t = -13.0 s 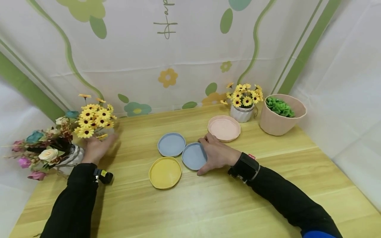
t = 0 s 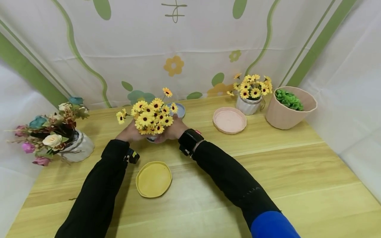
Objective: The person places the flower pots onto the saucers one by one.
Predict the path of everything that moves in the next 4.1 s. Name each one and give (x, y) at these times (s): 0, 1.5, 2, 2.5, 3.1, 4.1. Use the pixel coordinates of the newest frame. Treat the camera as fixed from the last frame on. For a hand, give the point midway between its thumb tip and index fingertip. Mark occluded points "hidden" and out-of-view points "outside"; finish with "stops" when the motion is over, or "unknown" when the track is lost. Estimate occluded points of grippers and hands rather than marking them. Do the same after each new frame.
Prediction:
blue saucer: (154, 137) (158, 128) stops
blue saucer: (177, 112) (172, 109) (172, 108) (178, 112) (181, 117) (184, 127)
left hand: (154, 125) (155, 115) (155, 116) unknown
right hand: (152, 133) (170, 110) (171, 107) (177, 115) (181, 122) (184, 131)

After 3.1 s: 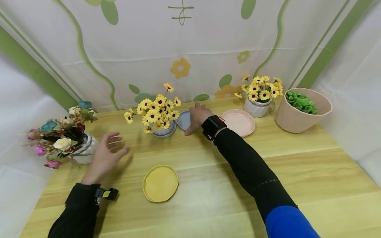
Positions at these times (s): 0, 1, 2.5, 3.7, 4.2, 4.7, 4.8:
white pot of multicolored roses: (70, 139) (70, 139) hidden (98, 134) (104, 135) (113, 135) (115, 135)
blue saucer: (188, 120) (191, 130) (193, 148) (198, 164) stops
left hand: (121, 140) (71, 155) unknown
right hand: (188, 125) (191, 134) (192, 150) (197, 166) stops

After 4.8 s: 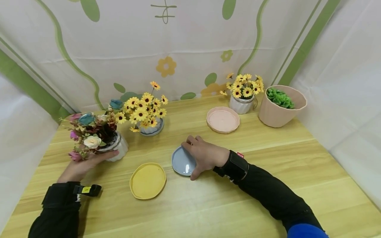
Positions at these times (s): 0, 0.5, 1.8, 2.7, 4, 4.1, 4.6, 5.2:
white pot of multicolored roses: (101, 135) (110, 136) (139, 136) (152, 134) (153, 134) (153, 134) (153, 134) (149, 134)
yellow saucer: (148, 181) (148, 181) (148, 181) (157, 179) (157, 183) stops
left hand: (108, 142) (116, 142) (148, 148) (161, 143) (162, 143) (162, 143) (161, 142) (157, 143)

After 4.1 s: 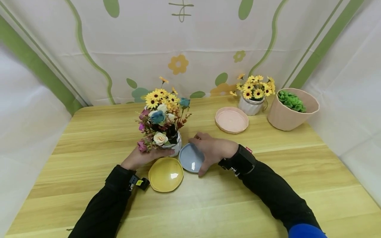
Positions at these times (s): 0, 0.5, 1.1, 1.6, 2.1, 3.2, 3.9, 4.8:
white pot of multicolored roses: (164, 130) (164, 130) (160, 129) (165, 129) (177, 128) (182, 132) (181, 133) (179, 129)
blue saucer: (192, 157) (193, 157) (192, 157) (191, 157) (188, 157) (185, 156) (183, 155) (180, 153)
left hand: (172, 139) (170, 138) (167, 139) (172, 137) (181, 137) stops
right hand: (193, 158) (196, 159) (194, 158) (193, 158) (189, 156) (181, 151) (179, 151) (179, 147)

